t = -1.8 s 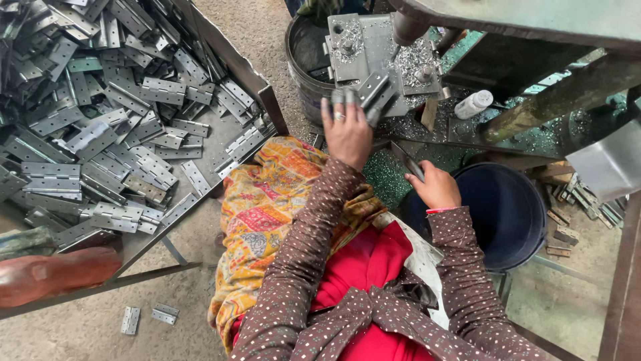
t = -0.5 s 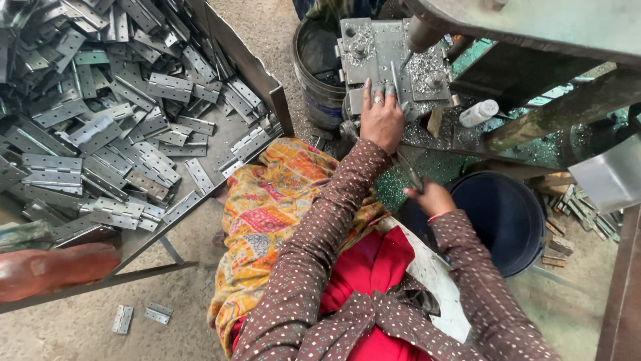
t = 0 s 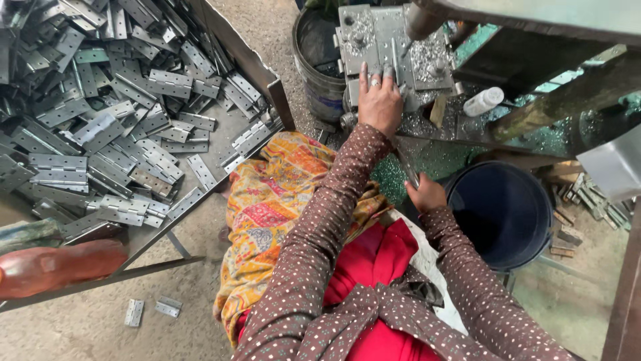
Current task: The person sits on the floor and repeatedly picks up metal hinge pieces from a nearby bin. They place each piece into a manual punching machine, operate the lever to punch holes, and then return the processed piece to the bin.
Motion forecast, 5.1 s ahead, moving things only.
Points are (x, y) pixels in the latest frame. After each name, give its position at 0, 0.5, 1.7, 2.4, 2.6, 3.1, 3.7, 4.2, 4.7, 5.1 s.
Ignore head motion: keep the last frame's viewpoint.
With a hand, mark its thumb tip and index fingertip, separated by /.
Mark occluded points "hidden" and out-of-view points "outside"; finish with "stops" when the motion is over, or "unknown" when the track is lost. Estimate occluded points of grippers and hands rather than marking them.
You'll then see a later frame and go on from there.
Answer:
metal machine lever: (407, 166) (411, 163) (412, 160) (410, 150) (418, 152) (415, 150) stops
steel butt hinge: (395, 61) (394, 45) (388, 29) stops
left hand: (394, 94)/(389, 82) (392, 80)/(390, 71) (363, 104)/(361, 83) (169, 177)/(156, 176) (171, 175)/(160, 173) (172, 170)/(165, 171) (165, 165)/(159, 166) (173, 169)/(152, 163) (182, 163)/(156, 160) (176, 164)/(148, 159)
right hand: (405, 184)/(416, 184) (411, 178)/(424, 179) (405, 176)/(416, 172) (411, 173)/(426, 174) (417, 173)/(432, 174) (414, 171)/(429, 171) (413, 174)/(430, 171) (415, 169)/(429, 167) stops

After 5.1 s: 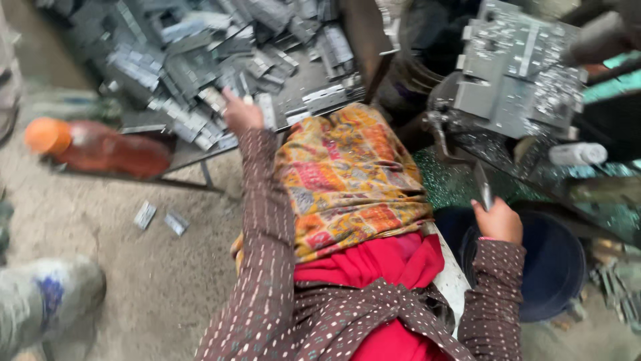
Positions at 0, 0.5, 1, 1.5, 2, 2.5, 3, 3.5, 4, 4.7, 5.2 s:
metal machine lever: (483, 185) (482, 191) (485, 188) (483, 189) (465, 191) (472, 192) (478, 193) (469, 193) (466, 200) (485, 194) (477, 190)
steel butt hinge: (234, 84) (464, 92) (500, 110) (513, 100) (511, 95) (520, 83) (520, 77) (525, 74) (523, 69) (511, 128) (501, 126)
left hand: (247, 103)/(224, 87) (440, 100)/(458, 76) (491, 146)/(491, 120) (505, 124)/(505, 103) (502, 122)/(502, 102) (509, 105)/(507, 90) (504, 111)/(503, 100) (512, 113)/(503, 95) (514, 109)/(502, 93) (500, 151)/(502, 140) (504, 118)/(502, 107)
right hand: (473, 201)/(486, 205) (475, 207)/(489, 214) (475, 205)/(495, 212) (473, 205)/(491, 211) (459, 206)/(469, 210) (465, 204)/(474, 206) (471, 209)/(484, 217) (460, 207)/(472, 212) (459, 212)/(472, 216) (474, 203)/(491, 210) (470, 206)/(485, 213)

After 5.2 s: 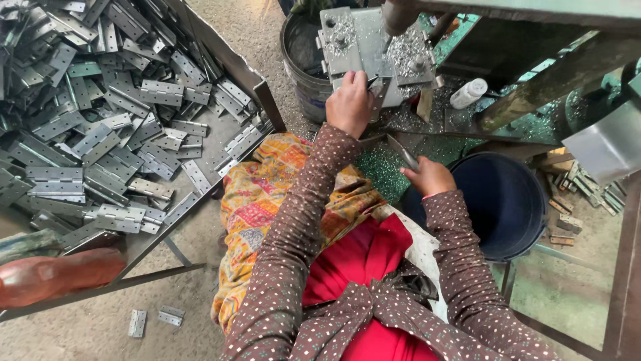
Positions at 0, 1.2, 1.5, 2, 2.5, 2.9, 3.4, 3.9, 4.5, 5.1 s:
steel butt hinge: (375, 95) (364, 72) (366, 80) (381, 74) (383, 67) (385, 70) (383, 49) (381, 42) (379, 36) (373, 27)
left hand: (374, 88)/(366, 81) (345, 77)/(341, 59) (363, 83)/(343, 70) (381, 96)/(378, 86) (387, 90)/(382, 81) (390, 90)/(383, 85) (392, 82)/(381, 77) (389, 72)/(380, 67) (386, 73)/(378, 67) (351, 97)/(343, 85)

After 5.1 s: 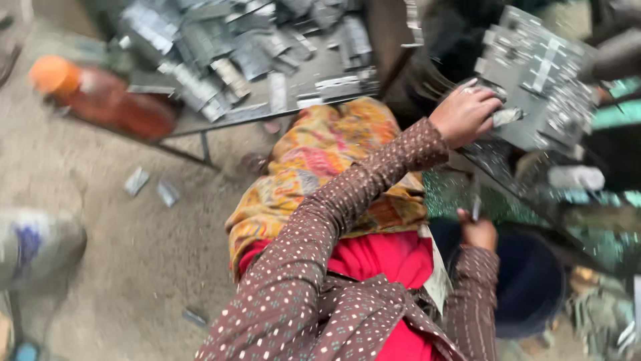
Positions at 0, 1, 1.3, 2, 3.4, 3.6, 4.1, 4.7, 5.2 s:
metal machine lever: (475, 199) (487, 191) (490, 192) (485, 197) (477, 200) (468, 203) (480, 201) (487, 205) (481, 200)
steel butt hinge: (253, 56) (258, 59) (271, 59) (526, 120) (538, 97) (543, 97) (544, 84) (553, 88) (552, 73)
left hand: (487, 118)/(487, 102) (261, 79)/(252, 72) (276, 68)/(275, 58) (508, 153)/(520, 129) (520, 122)/(519, 110) (518, 127)/(521, 111) (523, 121)/(516, 109) (495, 181)/(498, 165) (530, 111)/(516, 104)
right hand: (460, 209)/(472, 216) (475, 206)/(487, 218) (476, 203)/(493, 210) (475, 212)/(492, 218) (466, 215)/(479, 222) (458, 214)/(467, 220) (468, 215)/(481, 223) (473, 216)/(485, 220) (468, 217)/(481, 224)

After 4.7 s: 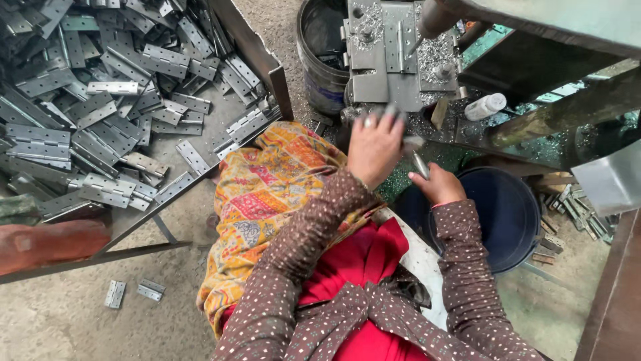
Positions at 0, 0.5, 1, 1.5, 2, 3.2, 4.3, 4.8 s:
steel butt hinge: (401, 47) (400, 31) (399, 39) (411, 113) (372, 78) (401, 67) (401, 43) (400, 29)
left hand: (401, 147)/(397, 131) (401, 71)/(390, 68) (397, 78)/(392, 69) (400, 125)/(404, 109) (388, 92)/(385, 74) (399, 89)/(394, 74) (401, 84)/(394, 74) (402, 74)/(393, 70)

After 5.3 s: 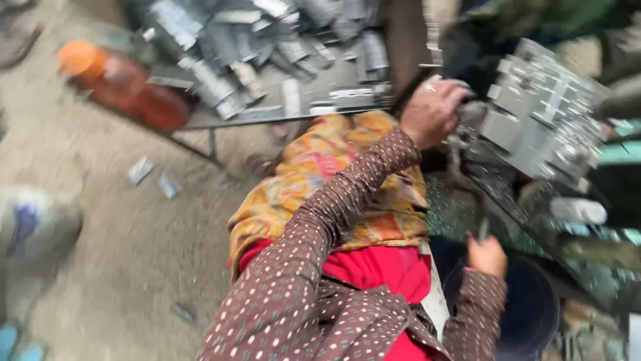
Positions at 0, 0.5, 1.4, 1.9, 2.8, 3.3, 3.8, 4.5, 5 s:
metal machine lever: (483, 223) (478, 211) (476, 213) (488, 219) (489, 220) (474, 217) (477, 217) (483, 215) (466, 217)
steel butt hinge: hidden hidden (184, 67) (319, 52) (533, 151) (536, 134) (541, 128) (552, 117) (548, 111)
left hand: (448, 113)/(455, 93) (225, 62)/(198, 55) (193, 75)/(186, 72) (308, 63)/(313, 44) (514, 182)/(517, 159) (520, 158)/(526, 137) (528, 150)/(527, 133) (529, 148)/(525, 134) (522, 141)/(526, 127)
right hand: (465, 233)/(478, 244) (464, 228)/(473, 239) (465, 229)/(477, 234) (478, 235)/(490, 243) (476, 232)/(494, 242) (462, 231)/(473, 239) (466, 234)/(477, 241) (471, 234)/(484, 240) (456, 231)/(466, 235)

